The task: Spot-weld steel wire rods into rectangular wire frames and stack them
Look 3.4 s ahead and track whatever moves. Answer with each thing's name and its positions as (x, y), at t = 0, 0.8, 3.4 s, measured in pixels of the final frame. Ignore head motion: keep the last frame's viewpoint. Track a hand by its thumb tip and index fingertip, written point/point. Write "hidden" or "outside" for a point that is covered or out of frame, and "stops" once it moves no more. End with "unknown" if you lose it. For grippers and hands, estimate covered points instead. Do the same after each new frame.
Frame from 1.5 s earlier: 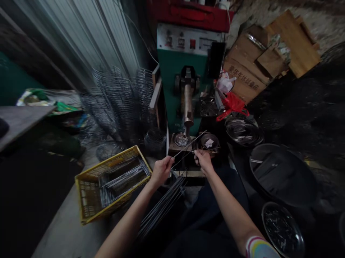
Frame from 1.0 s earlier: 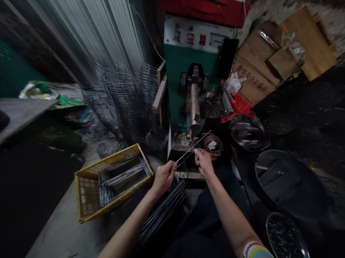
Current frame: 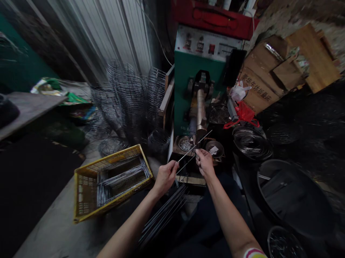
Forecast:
rectangular wire frame: (192, 150) (194, 153) (118, 188)
left hand: (178, 164)/(177, 171) (181, 159)/(180, 165) (101, 194)/(102, 196)
right hand: (196, 150)/(198, 154) (200, 147)/(200, 153) (218, 184)/(220, 183)

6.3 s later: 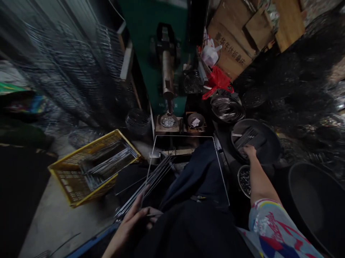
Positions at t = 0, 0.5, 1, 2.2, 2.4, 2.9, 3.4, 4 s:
rectangular wire frame: (186, 171) (174, 162) (179, 157) (181, 155) (180, 154) (178, 151) (177, 149) (165, 103)
straight steel rod: hidden (245, 138) (202, 143) (179, 149) (178, 147) (177, 145) (176, 145) (164, 100)
left hand: (149, 206)/(147, 189) (150, 204)/(141, 187) (151, 201)/(143, 183) (153, 201)/(147, 179) (152, 200)/(146, 179) (150, 197)/(143, 177) (152, 194)/(141, 175) (145, 131)/(136, 117)
right hand: (244, 147)/(243, 146) (248, 149)/(248, 144) (212, 173)/(206, 162) (192, 190)/(183, 178) (192, 189)/(183, 178) (190, 185)/(181, 175) (187, 183)/(179, 172) (175, 127)/(175, 115)

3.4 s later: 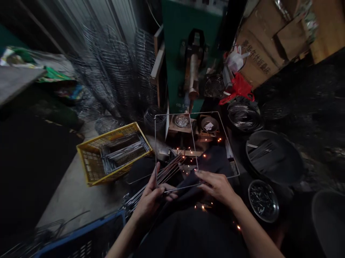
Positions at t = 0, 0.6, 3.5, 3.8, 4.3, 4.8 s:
rectangular wire frame: (194, 148) (188, 102) (204, 127) (197, 126) (184, 122) (183, 118)
straight steel rod: (194, 144) (188, 100) hidden hidden hidden hidden
small metal pin: hidden hidden (267, 173) (212, 133) (188, 122) (187, 119)
left hand: (166, 186)/(157, 167) (167, 126)/(160, 112) (189, 133)/(188, 134) (183, 135)/(183, 136) (170, 138)/(172, 139) (169, 134)/(171, 137)
right hand: (200, 184)/(194, 171) (194, 127)/(195, 115) (267, 172)/(263, 172) (214, 133)/(213, 135) (189, 121)/(189, 126) (188, 118)/(189, 123)

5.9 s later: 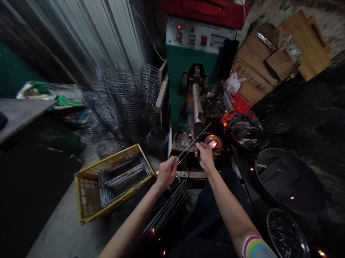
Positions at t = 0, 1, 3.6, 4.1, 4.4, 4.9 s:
rectangular wire frame: hidden hidden (211, 167) (186, 193) (175, 211) (181, 197)
left hand: (178, 160)/(179, 162) (178, 150)/(178, 155) (186, 179)/(187, 174) (157, 231)/(147, 210) outside/(125, 237) outside/(135, 231)
right hand: (197, 143)/(197, 147) (195, 167)/(196, 173) unknown

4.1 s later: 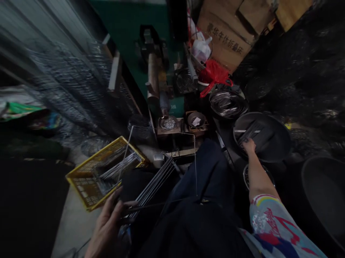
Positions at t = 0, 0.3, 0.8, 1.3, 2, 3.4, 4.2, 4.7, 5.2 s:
rectangular wire frame: (161, 168) (153, 185) (154, 173) (175, 169) (172, 167) (172, 161) (170, 159) (171, 156) (164, 139)
straight steel rod: hidden (243, 133) (233, 133) (172, 160) (175, 159) (153, 161) (168, 154) (169, 151) (163, 135)
left hand: (128, 202)/(124, 190) (117, 231)/(110, 213) (123, 229)/(115, 207) (146, 212)/(138, 193) (145, 209)/(137, 190) (145, 203)/(138, 184) (141, 205)/(134, 187) (143, 200)/(139, 182) (144, 177)/(134, 161)
right hand: (244, 143)/(247, 139) (243, 139)/(245, 137) (236, 160)/(238, 144) (184, 203)/(174, 182) (179, 198)/(173, 177) (168, 204)/(158, 182) (181, 197)/(170, 177) (182, 193)/(170, 174) (176, 168)/(171, 151)

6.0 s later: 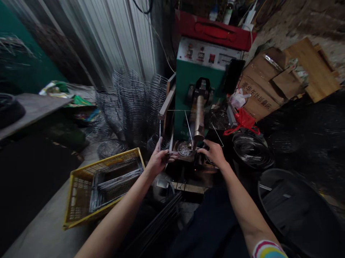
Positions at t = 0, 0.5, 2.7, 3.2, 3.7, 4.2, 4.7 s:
rectangular wire frame: (189, 131) (190, 137) hidden hidden hidden (195, 172) (193, 167)
straight steel rod: (189, 129) (190, 137) hidden hidden hidden hidden hidden
small metal pin: hidden hidden hidden (289, 242) (252, 215) (250, 214) (199, 165)
left hand: (170, 151)/(162, 139) (167, 165)/(159, 149) unknown
right hand: (198, 150)/(200, 141) (222, 149)/(219, 154) outside (289, 243)/(290, 245) (255, 221)/(250, 213) (251, 215)/(248, 217) (201, 165)/(201, 170)

